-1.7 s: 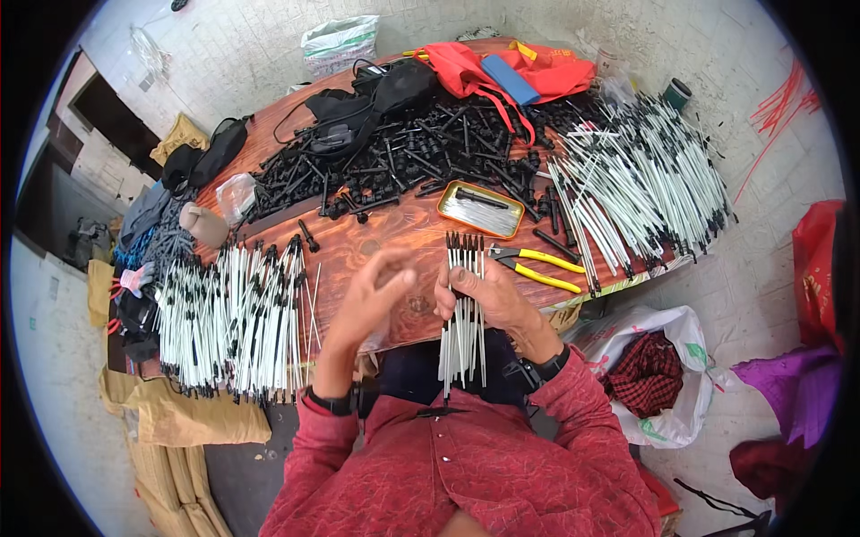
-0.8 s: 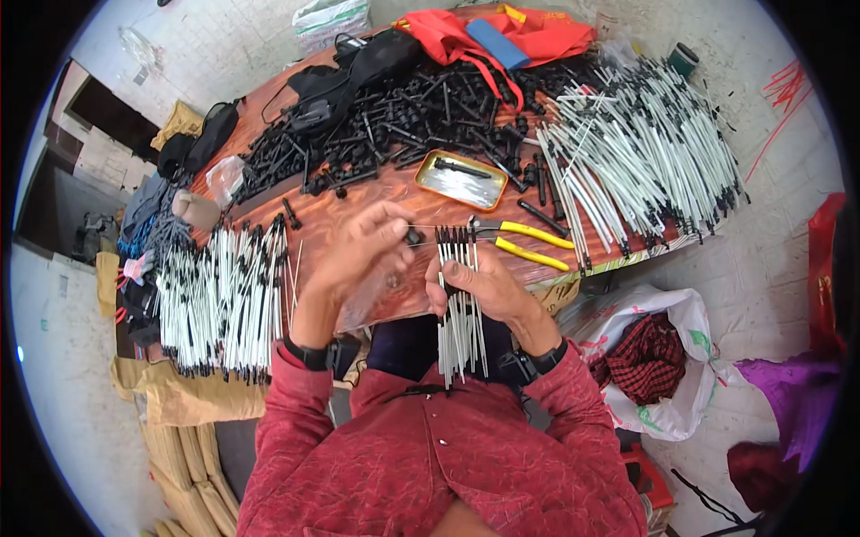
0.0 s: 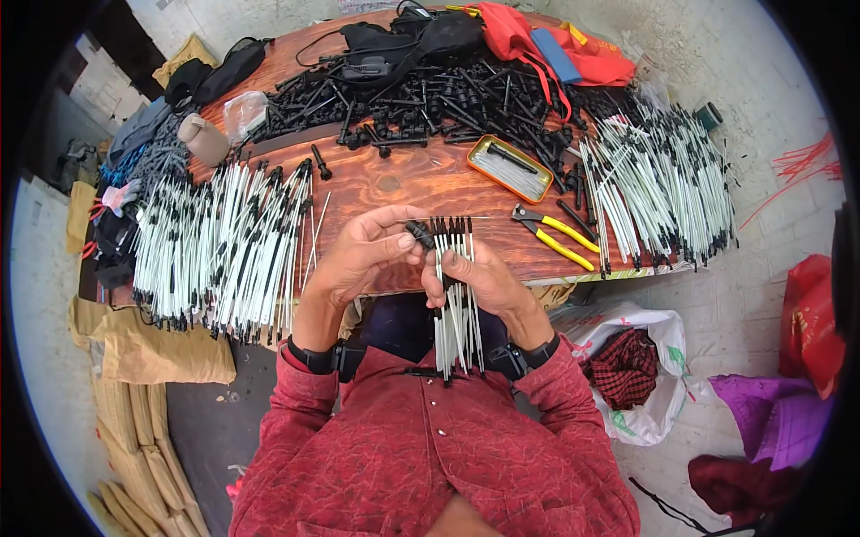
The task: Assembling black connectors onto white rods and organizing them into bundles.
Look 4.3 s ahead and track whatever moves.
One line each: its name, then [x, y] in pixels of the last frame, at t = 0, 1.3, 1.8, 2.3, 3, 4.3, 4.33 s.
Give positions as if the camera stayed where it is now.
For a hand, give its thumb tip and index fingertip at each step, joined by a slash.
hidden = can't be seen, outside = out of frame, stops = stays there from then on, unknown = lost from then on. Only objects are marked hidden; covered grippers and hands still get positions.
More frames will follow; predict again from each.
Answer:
bundle of white rods with black tips: [456, 293] [459, 294] [458, 293] [449, 295] [443, 296] [420, 287] [420, 286]
black plastic connector: [419, 234] [424, 218] [421, 219] [409, 223] [403, 225] [388, 212] [388, 213]
left hand: [408, 238]/[423, 216] [411, 212]/[428, 193] [414, 226]/[420, 194] [414, 247]/[408, 197] [412, 246]/[407, 202] [380, 226]/[390, 191] [379, 227]/[390, 190]
right hand: [450, 252]/[423, 262] [451, 250]/[426, 262] [446, 252]/[421, 260] [429, 257]/[410, 253] [422, 255]/[405, 258] [398, 242]/[390, 259] [397, 242]/[390, 260]

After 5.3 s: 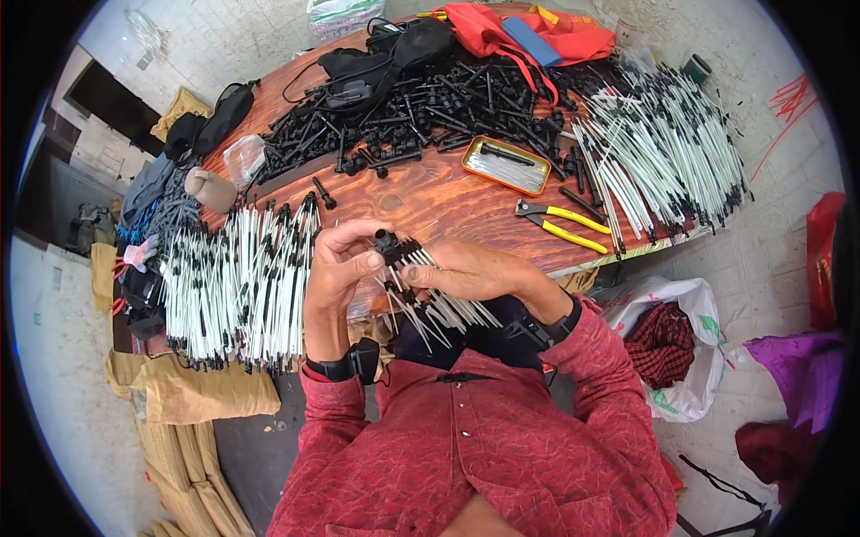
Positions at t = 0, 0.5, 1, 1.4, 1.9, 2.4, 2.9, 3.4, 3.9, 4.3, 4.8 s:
bundle of white rods with black tips: [433, 293] [429, 314] [432, 312] [433, 315] [439, 320] [447, 318] [441, 327] [436, 329] [425, 314] [420, 316] [414, 319]
black plastic connector: [388, 247] [384, 272] [387, 265] [385, 271] [395, 285] [410, 275] [402, 284] [393, 282] [380, 270] stops
left hand: [379, 260]/[385, 225] [369, 284]/[388, 255] [375, 278]/[393, 250] [370, 283]/[391, 258] [383, 299]/[398, 265] [405, 288]/[405, 229] [393, 293]/[382, 247] [398, 298]/[392, 265] [388, 283]/[383, 256] [386, 287]/[383, 259] [380, 287]/[381, 253]
right hand: [405, 273]/[413, 289] [404, 296]/[409, 315] [409, 292]/[412, 312] [406, 300]/[407, 314] [415, 307]/[419, 319] [429, 301]/[430, 303] [419, 312]/[421, 310] [408, 311]/[416, 308] [402, 304]/[415, 294] [415, 301]/[427, 296] [410, 302]/[424, 303]

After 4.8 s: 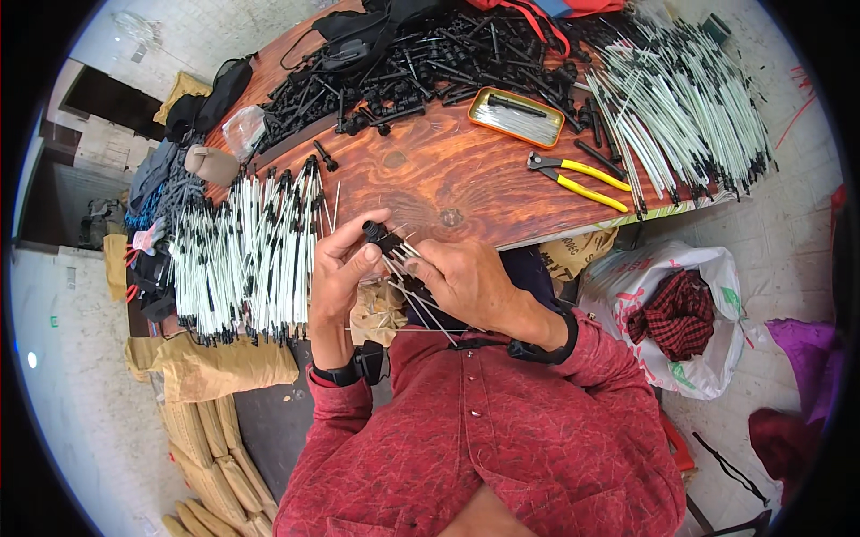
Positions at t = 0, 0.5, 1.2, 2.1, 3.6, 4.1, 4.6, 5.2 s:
bundle of white rods with black tips: [419, 282] [418, 292] [404, 281] [418, 300] [435, 310] [441, 312] [442, 316] [447, 308]
black plastic connector: [378, 235] [374, 253] [372, 247] [378, 259] [387, 282] [397, 276] [403, 270] [403, 266]
left hand: [381, 249]/[383, 213] [389, 272]/[381, 232] [377, 263]/[383, 226] [388, 272]/[387, 239] [410, 295]/[400, 250] [421, 289]/[409, 240] [423, 281]/[409, 235] [425, 280]/[414, 240]
right hand: [414, 264]/[429, 265] [413, 275]/[428, 279] [413, 278]/[424, 277] [411, 285]/[428, 283] [445, 295]/[453, 286] [448, 291]/[448, 281] [429, 283]/[440, 264] [441, 266]/[440, 264]

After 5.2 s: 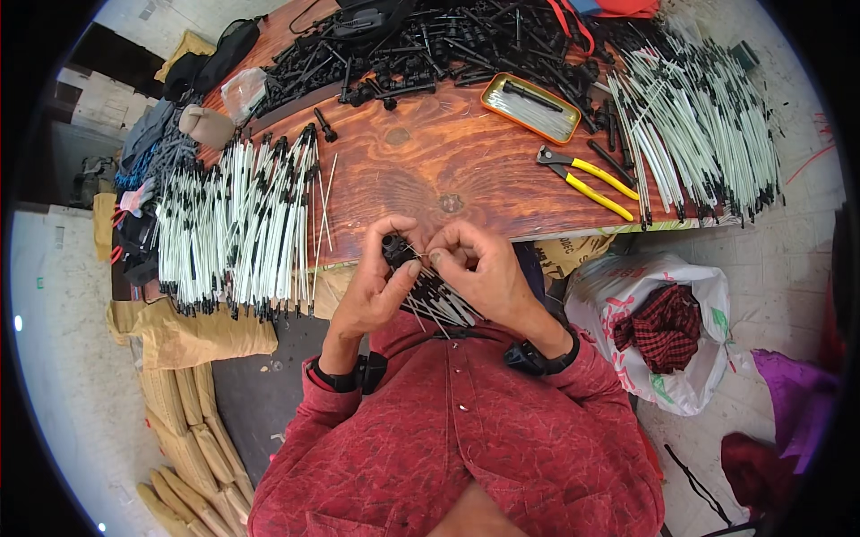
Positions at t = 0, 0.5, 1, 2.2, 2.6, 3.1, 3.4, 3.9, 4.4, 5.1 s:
black plastic connector: [396, 250] [406, 249] [408, 246] [428, 241] [434, 244] [439, 241] [438, 241] [435, 256] [440, 262] [421, 252]
yellow-handled pliers: [586, 179] [586, 179] [586, 179] [547, 233] [511, 236] [510, 233] [509, 235] [513, 257] [518, 283] [495, 274]
left hand: [419, 266]/[411, 222] [426, 267]/[419, 219] [431, 258]/[423, 236] [446, 254]/[439, 241] [453, 255]/[448, 226] [454, 255]/[454, 225] [456, 257]/[456, 227] [456, 269]/[462, 230] [460, 281]/[474, 249] [445, 273]/[459, 241]
right hand: [436, 253]/[435, 251] [443, 263]/[444, 248] [435, 253]/[441, 242] [536, 249]/[541, 241] [539, 247]/[536, 226] [540, 241]/[535, 219] [542, 246]/[546, 238] [511, 279]/[535, 256] [514, 303]/[530, 301] [521, 313]/[536, 265]

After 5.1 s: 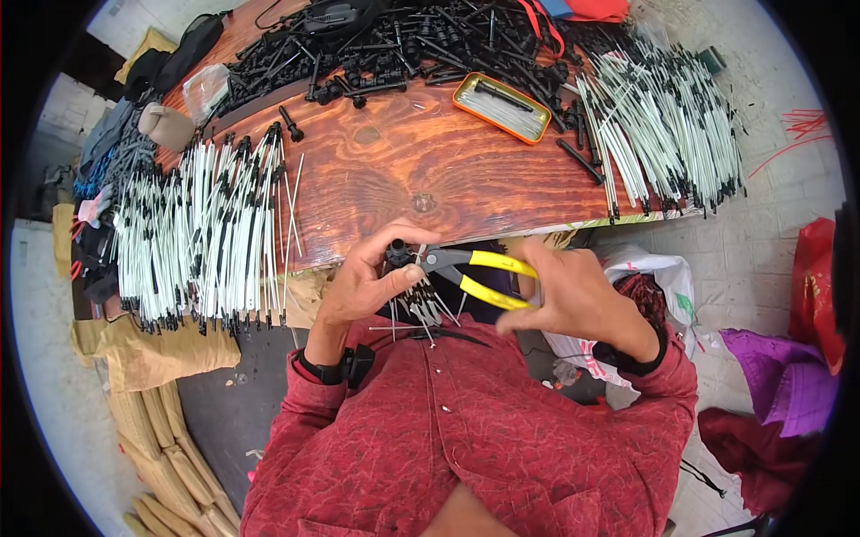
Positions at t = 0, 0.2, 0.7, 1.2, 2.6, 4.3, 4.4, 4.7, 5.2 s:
black plastic connector: [398, 254] [395, 249] [395, 250] [397, 264] [384, 254] [383, 244] stops
yellow-handled pliers: [473, 273] [471, 255] [473, 273] [475, 282] [467, 263] [461, 250] [461, 250] [459, 253] [459, 256]
left hand: [424, 274]/[435, 240] [422, 267]/[432, 228] [421, 270]/[431, 234] [429, 287]/[431, 232] [418, 279]/[396, 186] [409, 271]/[390, 182] [409, 271]/[390, 182] [417, 276]/[394, 184] [410, 277]/[401, 186]
right hand: [502, 310]/[513, 261] [514, 286]/[514, 228] [503, 305]/[503, 272] [505, 271]/[498, 306] [510, 277]/[476, 258] [494, 263]/[479, 235] [495, 264]/[478, 235] [492, 267]/[475, 239] [493, 271]/[476, 246]

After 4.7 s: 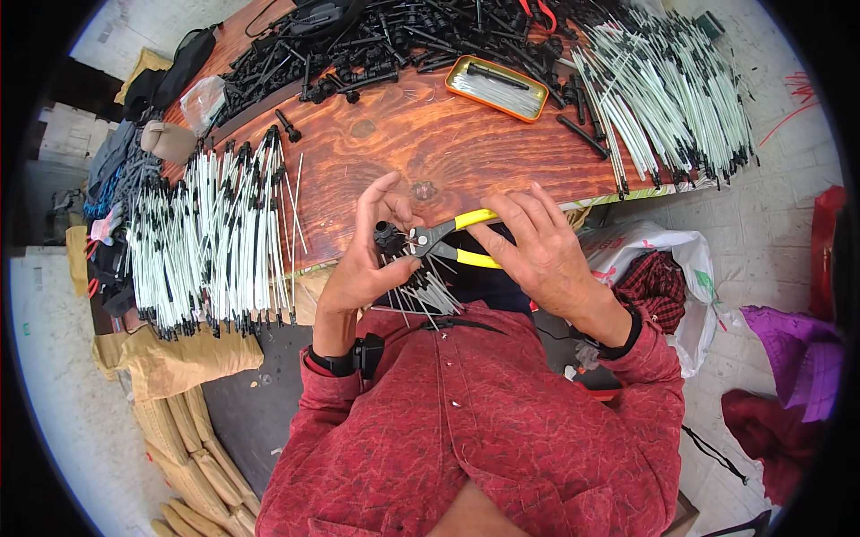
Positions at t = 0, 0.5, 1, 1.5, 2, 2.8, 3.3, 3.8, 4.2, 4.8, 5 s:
black plastic connector: [387, 238] [390, 237] [395, 247] [398, 250] [388, 246] [394, 242] [395, 250] [391, 243] [388, 254] [396, 252] [400, 254]
yellow-handled pliers: [462, 239] [463, 242] [472, 259] [474, 261] [464, 259] [466, 252] [469, 281] [463, 257] [469, 275] [478, 249] [483, 251]
left hand: [421, 265]/[392, 174] [415, 266]/[399, 176] [420, 274]/[410, 194] [430, 279]/[425, 222] [418, 275]/[423, 241] [423, 271]/[433, 226] [417, 285]/[430, 247] [422, 271]/[431, 220] [417, 278]/[427, 216] [419, 264]/[429, 216] [421, 270]/[441, 228]
right hand: [498, 251]/[477, 224] [499, 255]/[479, 231] [486, 288]/[503, 261] [486, 276]/[508, 290] [494, 284]/[503, 238] [508, 285]/[504, 222] [496, 260]/[482, 323] [499, 275]/[497, 231] [497, 281]/[507, 302] [521, 257]/[503, 252] [526, 264]/[505, 264]

